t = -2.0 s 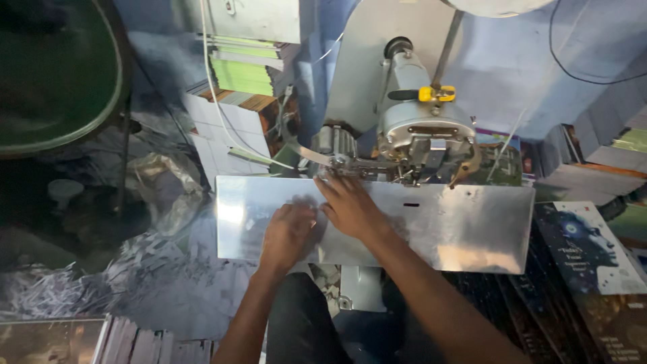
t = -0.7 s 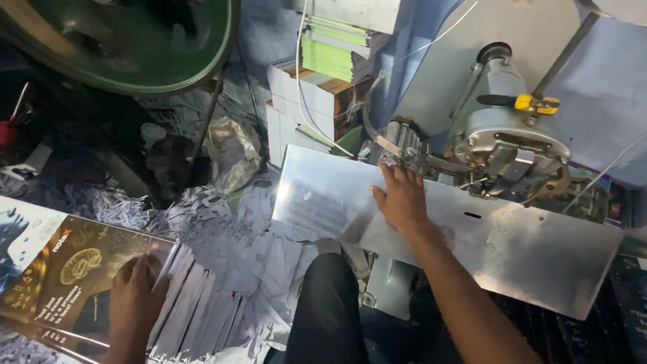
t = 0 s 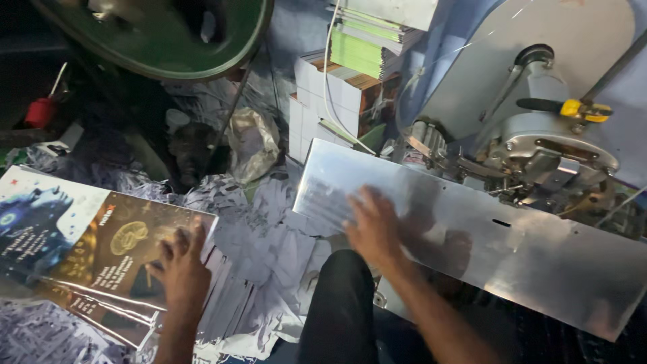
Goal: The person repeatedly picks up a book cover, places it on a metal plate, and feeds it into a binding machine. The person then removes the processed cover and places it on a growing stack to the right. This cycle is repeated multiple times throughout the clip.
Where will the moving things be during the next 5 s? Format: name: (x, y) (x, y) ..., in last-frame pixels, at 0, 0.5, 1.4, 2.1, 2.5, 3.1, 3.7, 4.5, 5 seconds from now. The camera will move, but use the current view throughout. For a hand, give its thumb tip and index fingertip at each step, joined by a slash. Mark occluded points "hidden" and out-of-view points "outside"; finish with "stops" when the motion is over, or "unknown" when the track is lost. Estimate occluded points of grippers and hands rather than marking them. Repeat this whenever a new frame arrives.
blue and brown covered booklet: (91, 243) (108, 246) (174, 240) (176, 240) (183, 244) (209, 237) (261, 209) (272, 184) (264, 191)
left hand: (193, 265)/(200, 221) (235, 254)/(229, 225) (262, 194)/(257, 197) (254, 195)/(252, 198) (255, 195)/(251, 199) (257, 174)/(251, 193) (142, 149)/(123, 157) (109, 178)/(109, 166) (116, 155)/(112, 148)
right hand: (346, 223)/(351, 197) (262, 240)/(269, 228) (298, 224)/(294, 221) (297, 234)/(314, 206) (295, 265)/(295, 265) (332, 257)/(324, 256) (399, 247)/(387, 250) (404, 219)/(388, 208) (420, 216)/(420, 233)

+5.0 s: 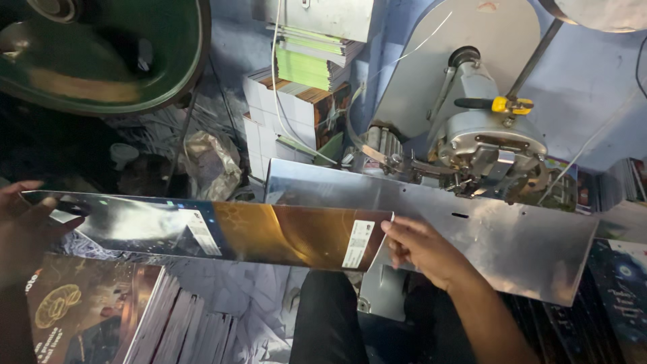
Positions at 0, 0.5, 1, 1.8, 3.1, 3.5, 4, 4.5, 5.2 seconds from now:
blue and brown covered booklet: (217, 231) (207, 226) (205, 174) (255, 194) (324, 218) (340, 219) (348, 223) (348, 224) (373, 230)
left hand: (54, 204)/(49, 197) (43, 193)/(37, 180) (41, 130)/(38, 116) (150, 138)/(146, 123) (227, 168)/(227, 152) (241, 170)/(239, 154) (248, 172)/(248, 158) (246, 174)/(245, 158) (269, 176)/(263, 160)
right hand: (386, 225)/(389, 239) (377, 239)/(364, 236) (367, 211)/(360, 206) (378, 198)/(374, 204) (448, 214)/(447, 221) (466, 215)/(480, 226) (473, 225)/(486, 199) (473, 226)/(486, 202) (501, 232)/(513, 210)

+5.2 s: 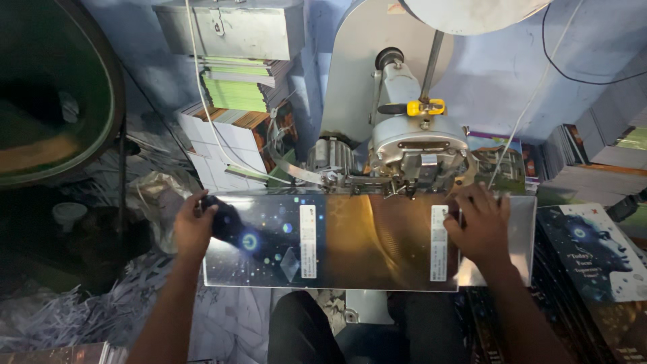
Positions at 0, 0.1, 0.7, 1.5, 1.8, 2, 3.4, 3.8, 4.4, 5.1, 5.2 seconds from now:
blue and brown covered booklet: (327, 243) (331, 242) (354, 240) (376, 239) (385, 238) (389, 239) (425, 239) (426, 239) (438, 239) (464, 238) (466, 238)
left hand: (214, 208)/(205, 193) (219, 208)/(209, 192) (239, 208)/(229, 191) (264, 208)/(253, 190) (270, 209)/(259, 190) (273, 209)/(262, 190) (305, 222)/(300, 205) (306, 222)/(302, 205) (316, 224)/(314, 205) (340, 227)/(341, 205) (341, 227)/(342, 205)
right hand: (449, 220)/(457, 196) (452, 220)/(461, 193) (474, 218)/(482, 188) (425, 215)/(438, 194) (435, 214)/(447, 194) (439, 216)/(448, 200) (429, 214)/(440, 190) (430, 213)/(442, 190) (418, 212)/(427, 188) (431, 210)/(442, 186) (433, 210)/(444, 188)

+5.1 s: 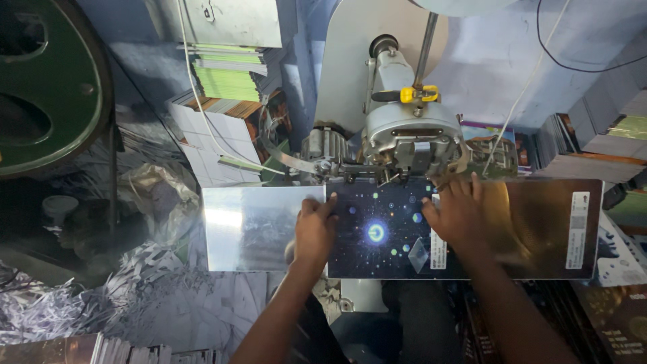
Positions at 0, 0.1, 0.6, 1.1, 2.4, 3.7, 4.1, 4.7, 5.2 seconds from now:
blue and brown covered booklet: (457, 229) (460, 229) (463, 228) (463, 228) (467, 229) (505, 229) (509, 228) stops
left hand: (334, 219)/(334, 196) (335, 219)/(335, 196) (340, 219)/(340, 196) (340, 220)/(341, 196) (344, 219)/(344, 196) (373, 224)/(374, 195) (377, 224)/(378, 196) (381, 225)/(383, 197) (382, 226)/(384, 197)

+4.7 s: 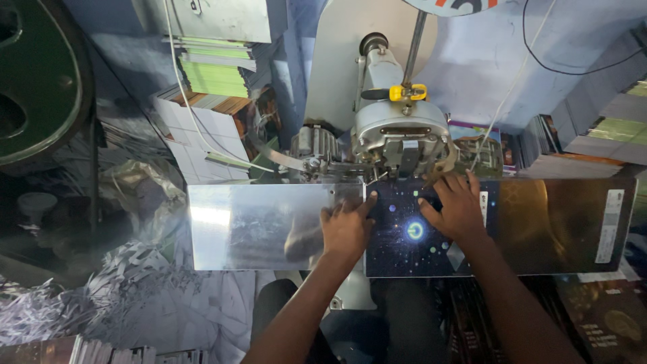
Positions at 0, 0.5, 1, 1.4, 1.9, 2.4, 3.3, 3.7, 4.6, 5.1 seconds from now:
blue and brown covered booklet: (500, 227) (498, 227) (499, 226) (500, 226) (505, 227) (511, 229) (534, 234) (593, 260) (582, 283) (582, 283)
left hand: (371, 223)/(374, 195) (373, 224)/(375, 195) (373, 224)/(375, 196) (374, 227)/(378, 195) (376, 237)/(378, 198) (378, 239)/(380, 200) (383, 241)/(380, 201) (386, 241)/(385, 202) (390, 239)/(389, 201) (383, 242)/(385, 202)
right hand: (422, 203)/(428, 178) (422, 203)/(431, 182) (423, 204)/(433, 183) (428, 205)/(439, 185) (435, 203)/(445, 178) (437, 206)/(444, 179) (534, 218)/(529, 185) (594, 264)/(605, 254) (607, 295)/(630, 279) (560, 275)/(588, 253)

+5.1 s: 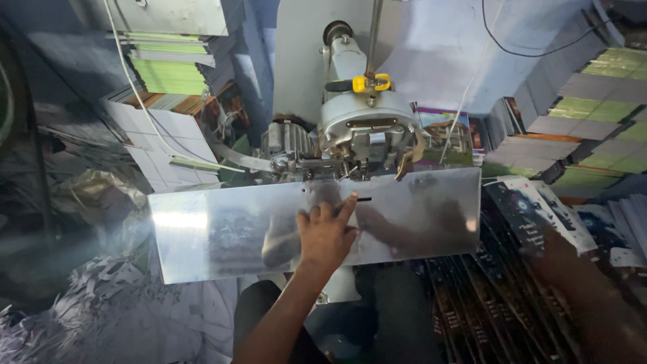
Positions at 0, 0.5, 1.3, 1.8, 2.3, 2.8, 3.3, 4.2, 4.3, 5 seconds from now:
left hand: (356, 234)/(354, 195) (354, 239)/(351, 194) (244, 245)/(237, 209) (165, 266)/(147, 236) (46, 349)/(9, 325) outside outside (138, 348)/(89, 344) (142, 346)/(94, 341) (99, 298)/(89, 287)
right hand: (525, 251)/(549, 228) (434, 208)/(439, 186) (279, 218)/(270, 191) (243, 210)/(248, 177) (242, 210)/(249, 179) (245, 210)/(251, 176) (243, 212)/(250, 177) (135, 324)/(137, 320) (135, 330)/(132, 322) (166, 298)/(165, 286)

